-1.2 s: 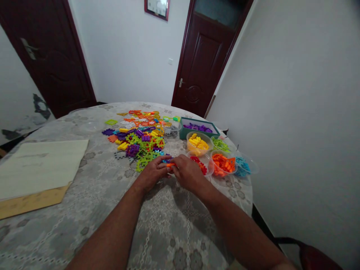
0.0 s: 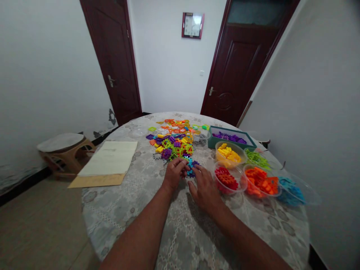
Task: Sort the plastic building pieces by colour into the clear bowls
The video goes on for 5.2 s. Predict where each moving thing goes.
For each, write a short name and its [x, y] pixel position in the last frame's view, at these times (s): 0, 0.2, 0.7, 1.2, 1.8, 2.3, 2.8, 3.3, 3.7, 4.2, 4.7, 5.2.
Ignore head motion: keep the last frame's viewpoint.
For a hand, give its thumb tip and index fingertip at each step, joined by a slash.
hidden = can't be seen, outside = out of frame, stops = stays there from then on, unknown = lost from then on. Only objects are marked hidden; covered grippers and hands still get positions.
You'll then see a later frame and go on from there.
heap of mixed-colour pieces: [173, 146] [173, 146] [173, 146] [176, 147] [177, 155] [189, 161] [206, 163] [215, 162] [213, 163] [198, 159] [195, 155] [195, 155]
solid purple toothed tile: hidden hidden hidden hidden hidden hidden hidden hidden hidden [193, 173] [181, 163] [181, 163]
yellow ridged block: hidden hidden hidden hidden hidden hidden hidden [177, 159] [178, 157] [186, 164] [172, 158] [174, 157]
left hand: [187, 161]/[188, 164] [170, 153]/[171, 154] [157, 136]/[154, 133] [167, 135]/[164, 136] [170, 146]/[169, 146] [174, 154]/[171, 155] unknown
right hand: [191, 182]/[191, 169] [186, 179]/[189, 166] [185, 181]/[190, 167] [185, 185]/[189, 167] [184, 183]/[188, 166] [180, 186]/[187, 166] [181, 182]/[188, 166] [182, 183]/[187, 168] [188, 179]/[189, 167] [192, 176]/[191, 171] [194, 177]/[192, 167] [202, 186]/[193, 168]

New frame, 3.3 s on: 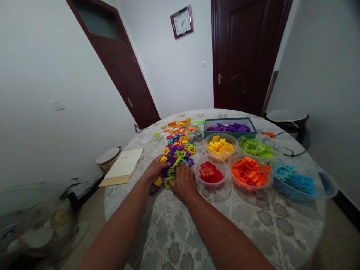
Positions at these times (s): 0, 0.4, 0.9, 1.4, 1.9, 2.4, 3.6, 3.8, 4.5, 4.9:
heap of mixed-colour pieces: [175, 160] [173, 160] [167, 159] [166, 155] stops
lime green lattice piece: hidden hidden hidden [183, 178] [182, 178] [179, 181] [222, 142] [251, 138] hidden hidden
orange square frame: hidden hidden hidden hidden [167, 166] [166, 171] [164, 167] [166, 169] [169, 176] [169, 177]
solid purple toothed tile: hidden hidden [176, 170] [164, 163] [163, 163] [163, 167] [160, 162] [162, 164] [166, 170] [169, 170]
yellow ridged block: [164, 159] [163, 158] [169, 163] [157, 159] [157, 158] [159, 159] [155, 156] [156, 157] [162, 161] [166, 162]
left hand: [172, 164]/[170, 155] [169, 164]/[169, 152] [175, 169]/[177, 158] [163, 160]/[163, 152] [160, 161]/[162, 150] [161, 164]/[165, 151] [159, 162]/[160, 149] [160, 163]/[162, 150] [164, 168]/[170, 152] [167, 169]/[174, 154]
right hand: [170, 180]/[176, 166] [176, 176]/[177, 165] [180, 173]/[181, 168] [182, 173]/[181, 164] [188, 181]/[178, 166] [183, 183]/[175, 176] [221, 146]/[220, 140] [257, 141]/[254, 134] [177, 165]/[176, 158] [181, 166]/[179, 163]

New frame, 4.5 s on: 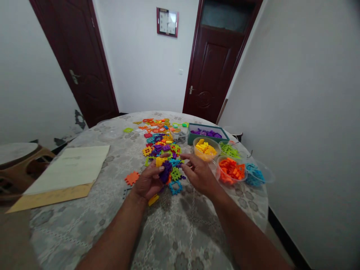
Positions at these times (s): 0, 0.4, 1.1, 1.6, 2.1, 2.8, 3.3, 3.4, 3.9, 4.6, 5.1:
light blue square frame: [175, 162] [179, 163] [185, 160] [206, 154] [265, 159] hidden hidden hidden hidden hidden hidden
orange square frame: [169, 178] [169, 179] [171, 174] [170, 167] [173, 167] [177, 171] [184, 171] [191, 170] [241, 168] [241, 165] hidden
solid purple toothed tile: [165, 172] [168, 172] [169, 168] [166, 164] [169, 164] [172, 167] [171, 167] [171, 166] [170, 164] [169, 164] [173, 166]
right hand: [184, 165]/[179, 157] [185, 166]/[181, 163] [192, 164]/[187, 159] [213, 155]/[209, 149] [270, 161]/[266, 157] [201, 175]/[197, 169] [188, 172]/[186, 164] [197, 172]/[195, 163] [251, 168]/[250, 166] [251, 168]/[249, 165] [229, 164]/[224, 161]

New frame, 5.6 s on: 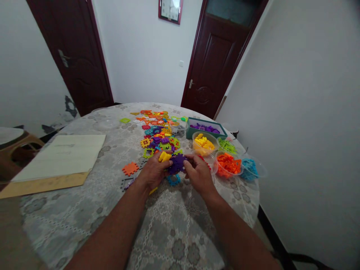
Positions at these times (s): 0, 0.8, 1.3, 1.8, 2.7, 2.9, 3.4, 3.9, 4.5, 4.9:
solid purple toothed tile: [177, 163] [206, 165] [219, 124] hidden hidden hidden hidden hidden hidden hidden
purple toothed tile: hidden [171, 160] [172, 161] [173, 162] [205, 128] hidden hidden hidden hidden hidden
purple window tile: hidden hidden hidden hidden [169, 160] [173, 160] [183, 163] [206, 125] hidden hidden
yellow ridged block: [165, 157] [161, 155] [160, 154] [160, 155] [159, 155] [162, 156] [165, 157] [167, 156] [180, 162] [205, 140]
left hand: [175, 162]/[172, 152] [171, 159]/[168, 150] [171, 158]/[166, 151] [172, 158]/[168, 152] [170, 159]/[165, 154] [171, 160]/[168, 154] [171, 156]/[170, 156] [174, 156]/[172, 156] [178, 158]/[176, 168] [154, 144]/[157, 151]
right hand: [184, 161]/[183, 157] [212, 166]/[209, 159] [223, 128]/[221, 122] [181, 156]/[178, 151] [209, 127]/[207, 123] [191, 145]/[188, 143] [186, 159]/[181, 157] [209, 126]/[208, 122] [182, 164]/[178, 156] [207, 138]/[206, 131]

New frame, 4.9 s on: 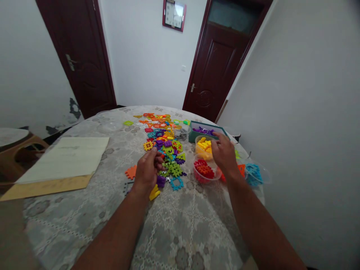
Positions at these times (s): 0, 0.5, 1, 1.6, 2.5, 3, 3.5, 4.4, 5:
bunch of yellow, orange and green pieces: hidden hidden hidden [160, 173] [161, 173] [164, 173] [165, 173] [155, 166] [153, 165]
purple square frame: [135, 191] [135, 191] [140, 193] hidden hidden hidden [166, 205] stops
left hand: [158, 147]/[161, 154] [113, 141]/[120, 145] [143, 207]/[140, 171] [160, 180]/[157, 159] [158, 159]/[152, 155] [165, 157]/[161, 155] [162, 160]/[158, 156] unknown
right hand: [211, 141]/[209, 134] [163, 187]/[163, 170] [159, 194]/[169, 170] [163, 187]/[170, 169] [165, 182]/[169, 168] [169, 180]/[169, 169] [173, 177]/[169, 169] [163, 163]/[159, 155] [169, 152]/[169, 147]

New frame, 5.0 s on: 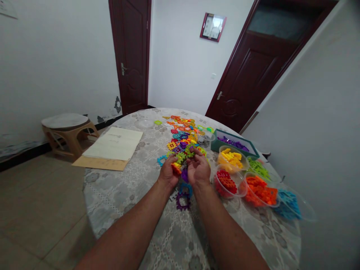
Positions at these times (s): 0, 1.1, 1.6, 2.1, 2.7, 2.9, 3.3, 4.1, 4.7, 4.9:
lime green lattice piece: [190, 152] [247, 157] [259, 163] hidden hidden hidden hidden hidden hidden hidden
dark purple toothed piece: hidden [191, 190] [191, 190] [191, 190] [191, 190] [191, 190] [191, 190] [191, 210] [192, 211] [198, 211]
purple square frame: [183, 200] [183, 200] [183, 200] [183, 200] [183, 200] [183, 200] [183, 200] [183, 200] [191, 212] [197, 212]
right hand: [195, 156]/[195, 151] [253, 160]/[250, 154] [270, 164]/[263, 158] [201, 192]/[195, 184] [227, 193]/[222, 185] [224, 188]/[219, 184] [214, 192]/[207, 183] [195, 219]/[185, 205] [190, 227]/[184, 205] [195, 225]/[190, 204]

